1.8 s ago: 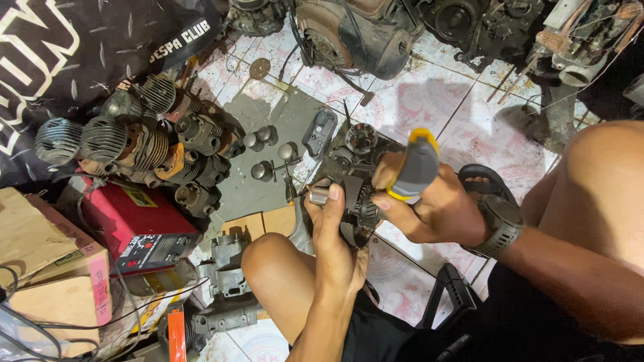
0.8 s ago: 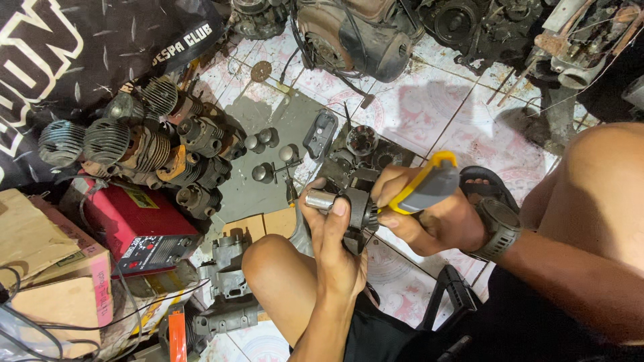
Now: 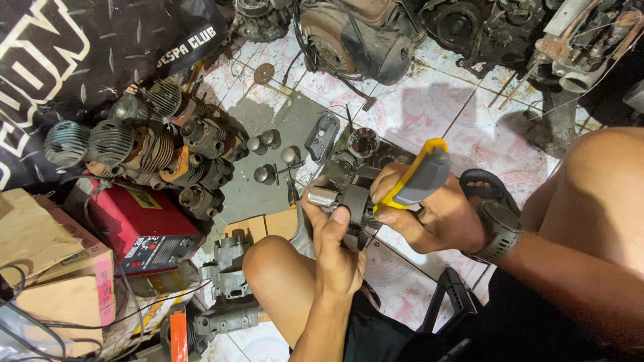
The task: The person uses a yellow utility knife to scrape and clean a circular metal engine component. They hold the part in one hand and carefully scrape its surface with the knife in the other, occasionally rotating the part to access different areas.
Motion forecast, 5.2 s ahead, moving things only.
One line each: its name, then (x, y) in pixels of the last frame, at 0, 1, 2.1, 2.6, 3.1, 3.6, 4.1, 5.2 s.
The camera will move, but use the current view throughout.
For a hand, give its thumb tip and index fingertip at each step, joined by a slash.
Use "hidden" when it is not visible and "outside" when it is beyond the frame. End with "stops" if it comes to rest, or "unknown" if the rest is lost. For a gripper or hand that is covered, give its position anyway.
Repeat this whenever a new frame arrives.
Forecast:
yellow utility knife: (415, 180) (449, 165) (421, 201) (423, 219) (432, 221) (419, 194) (409, 178) (404, 174)
left hand: (340, 215)/(323, 182) (342, 213)/(340, 175) (340, 212)/(331, 183) (338, 211)/(329, 187) (336, 212)/(331, 189) (336, 206)/(329, 192) (338, 196)/(337, 180) (336, 178)/(351, 183)
right hand: (380, 217)/(374, 208) (411, 208)/(399, 193) (387, 227)/(382, 207) (379, 246)/(375, 213) (387, 246)/(381, 213) (381, 225)/(379, 203) (377, 218)/(379, 203) (380, 207)/(376, 191)

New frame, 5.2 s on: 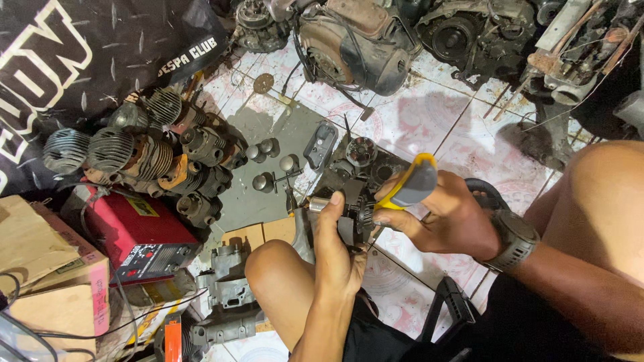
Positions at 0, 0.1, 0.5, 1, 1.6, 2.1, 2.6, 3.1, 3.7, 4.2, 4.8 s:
yellow utility knife: (406, 185) (405, 182) (408, 181) (403, 179) (407, 189) (407, 194) (402, 197) (402, 199) (407, 199) (420, 167) (407, 179)
left hand: (339, 187)/(354, 192) (341, 186)/(354, 190) (343, 188)/(359, 193) (339, 188)/(357, 193) (337, 188)/(357, 190) (337, 186)/(359, 188) (336, 186)/(364, 191) (338, 189)/(366, 191) (338, 188)/(368, 191) (329, 198)/(356, 196) (333, 185)/(365, 197)
right hand: (382, 217)/(379, 202) (380, 217)/(377, 201) (382, 216)/(377, 200) (380, 216)/(377, 203) (381, 221)/(376, 211) (384, 222)/(381, 215) (382, 222)/(378, 217) (380, 226)/(377, 213) (381, 227)/(381, 216) (394, 211)/(387, 198) (380, 215)/(376, 202)

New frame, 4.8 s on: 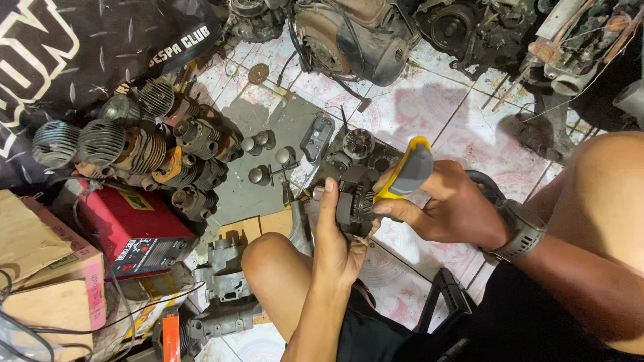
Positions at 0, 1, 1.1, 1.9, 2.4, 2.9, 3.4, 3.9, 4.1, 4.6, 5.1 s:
yellow utility knife: (404, 172) (395, 180) (396, 181) (471, 135) (502, 154) (491, 183) (479, 159) (487, 163) (484, 163) (485, 163) (478, 166)
round metal engine part with gear and shaft: (355, 202) (357, 206) (358, 206) (362, 214) (353, 194) (352, 186) (355, 187) (354, 187) (355, 188) (356, 181) (356, 182)
left hand: (329, 179)/(362, 190) (336, 181)/(371, 189) (335, 177)/(371, 189) (334, 212)/(358, 190) (310, 192)/(353, 171) (306, 195)/(365, 154) (344, 214)/(341, 162) (304, 205)/(346, 162) (302, 201)/(349, 159) (303, 183)/(371, 144) (305, 182)/(368, 145)
right hand: (377, 209)/(372, 196) (378, 214)/(375, 197) (378, 215)/(375, 202) (433, 186)/(412, 174) (439, 190)/(431, 181) (437, 173)/(444, 148) (435, 160)/(439, 129) (438, 166)/(432, 136) (438, 166)/(430, 138) (441, 163)/(438, 134) (436, 167)/(430, 136)

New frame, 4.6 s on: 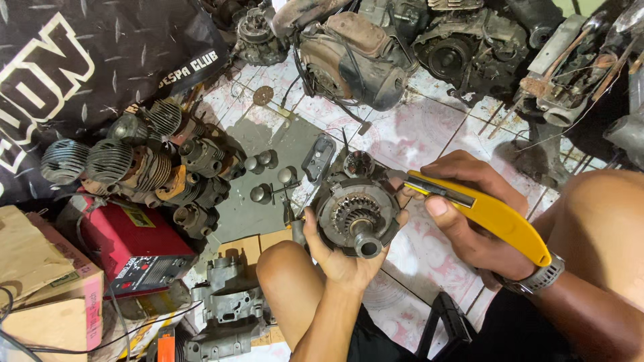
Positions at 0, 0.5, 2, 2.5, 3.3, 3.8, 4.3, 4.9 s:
yellow utility knife: (476, 209) (467, 212) (440, 230) (434, 227) (406, 224) (422, 242) (432, 249) (479, 220)
round metal engine part with gear and shaft: (356, 214) (356, 216) (354, 213) (372, 195) (336, 216) (339, 229) (335, 230) (366, 237)
left hand: (306, 215)/(371, 179) (307, 215)/(368, 180) (307, 210)/(357, 188) (337, 190)/(371, 176) (293, 211)/(339, 197) (297, 224)/(346, 207) (299, 225)/(338, 216) (335, 229)/(369, 221)
right hand: (435, 207)/(432, 179) (431, 211)/(426, 180) (409, 229)/(396, 207) (383, 216)/(386, 185) (411, 238)/(421, 232) (424, 258)/(435, 248) (413, 227)/(423, 225) (428, 207)/(423, 177)

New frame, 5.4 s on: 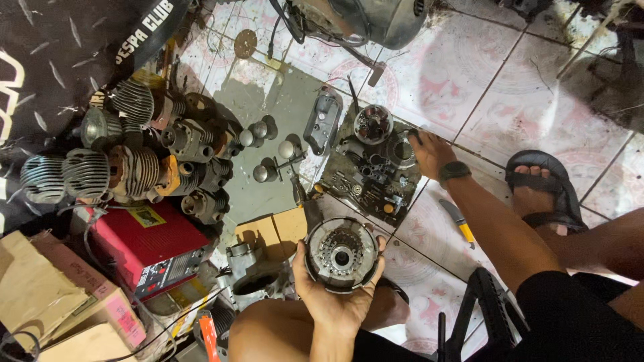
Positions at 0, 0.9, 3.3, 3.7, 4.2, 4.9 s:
yellow utility knife: (458, 221) (458, 221) (458, 221) (458, 221) (458, 221) (419, 125)
round metal engine part with gear and shaft: (341, 254) (367, 228) (383, 270) (349, 311) stops
grooved ring-shaped clutch plate: (401, 150) (406, 169) (399, 184) (325, 272) (256, 261) (134, 274)
left hand: (301, 250)/(343, 232) (312, 218)/(347, 216) (357, 207)/(379, 211) (329, 224)/(353, 231) (295, 164)/(312, 163) (215, 196)/(269, 167)
right hand: (420, 160)/(410, 140) (420, 177)/(412, 160) (437, 62)/(416, 105) (391, 100)/(394, 128) (333, 131)/(343, 143) (399, 185)/(411, 164)

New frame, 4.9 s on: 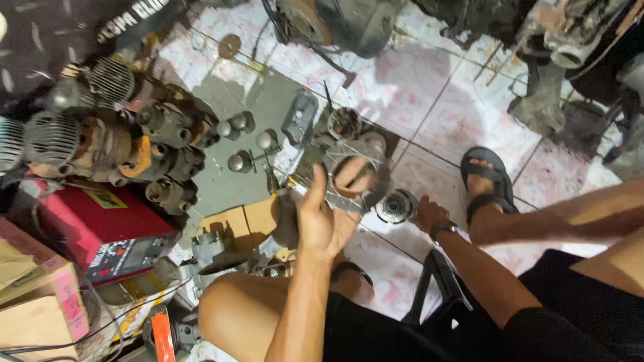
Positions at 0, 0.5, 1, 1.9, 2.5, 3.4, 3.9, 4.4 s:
yellow utility knife: (449, 172) (442, 139) (531, 136) (467, 225) (450, 229) (445, 166) (438, 180) (441, 179)
grooved ring-shaped clutch plate: (354, 176) (370, 207) (399, 218) (384, 213) (376, 217) (385, 224) stops
left hand: (317, 173)/(361, 161) (321, 192)/(373, 190) (352, 194)/(425, 187) (340, 195)/(403, 175) (337, 199)/(380, 212) (349, 194)/(424, 208) (350, 195)/(417, 202) (349, 195)/(422, 213)
right hand: (415, 222)/(428, 206) (426, 166)/(445, 160) (478, 136)/(468, 118) (400, 206)/(403, 193) (388, 210)/(392, 189) (387, 192)/(398, 182) (379, 198)/(396, 195) (380, 195)/(395, 193)

